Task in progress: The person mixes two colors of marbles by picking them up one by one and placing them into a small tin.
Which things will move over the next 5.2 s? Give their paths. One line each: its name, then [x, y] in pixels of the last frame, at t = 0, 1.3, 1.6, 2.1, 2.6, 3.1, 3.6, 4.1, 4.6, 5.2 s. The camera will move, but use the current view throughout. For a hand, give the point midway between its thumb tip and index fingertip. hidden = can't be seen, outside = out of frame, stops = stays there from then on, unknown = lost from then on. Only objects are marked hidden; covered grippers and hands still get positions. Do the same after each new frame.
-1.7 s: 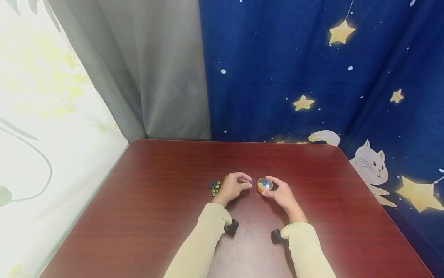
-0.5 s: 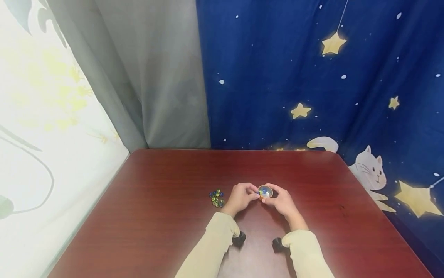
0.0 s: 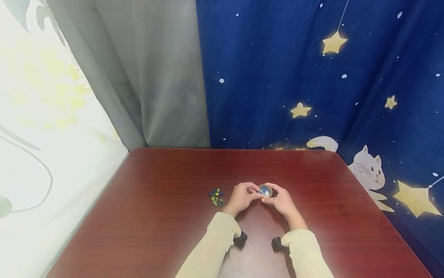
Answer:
left hand: [257, 194] [258, 196] [259, 197] [258, 197] [255, 194] [249, 192] [245, 189] [240, 186] [234, 184] [231, 183]

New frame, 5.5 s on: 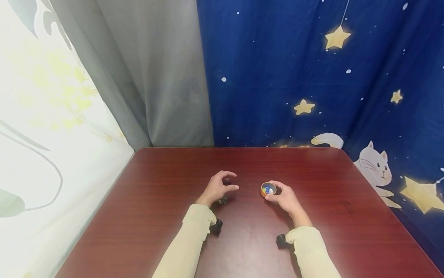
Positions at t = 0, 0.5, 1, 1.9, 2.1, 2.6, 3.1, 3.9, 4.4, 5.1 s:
left hand: [233, 182] [229, 182] [223, 183] [215, 181] [214, 183] [210, 189] stops

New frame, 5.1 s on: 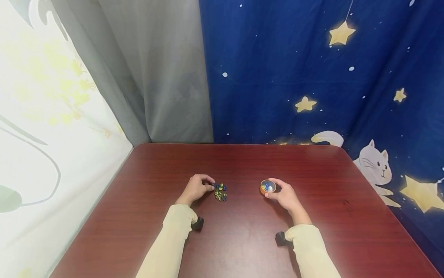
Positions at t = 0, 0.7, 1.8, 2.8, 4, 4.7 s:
blue glass marble: [214, 185] [217, 183] [224, 182] [230, 182] [248, 180] [254, 183]
left hand: [210, 186] [213, 184] [220, 183] [227, 183] [245, 181] [251, 184]

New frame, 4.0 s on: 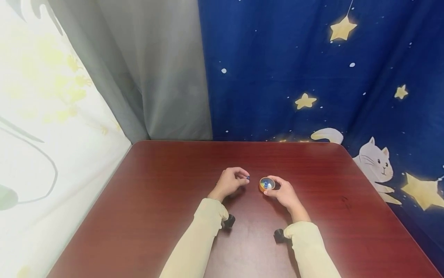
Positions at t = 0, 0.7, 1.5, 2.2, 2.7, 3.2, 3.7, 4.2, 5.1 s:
blue glass marble: [248, 178] [253, 181] [262, 184] [265, 185] [266, 185] [266, 186] hidden hidden hidden
left hand: [245, 180] [251, 182] [258, 185] [261, 187] [262, 188] [262, 188] [264, 191] [262, 191] [258, 190]

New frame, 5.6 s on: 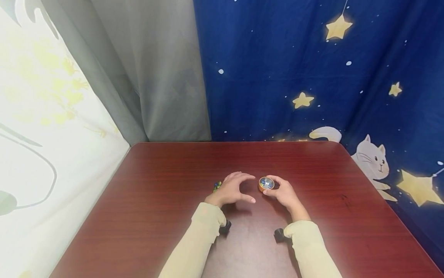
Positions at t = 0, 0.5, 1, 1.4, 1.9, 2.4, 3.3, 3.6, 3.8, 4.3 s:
left hand: [251, 189] [242, 186] [234, 184] [228, 184] [221, 185] [216, 186] [210, 191] stops

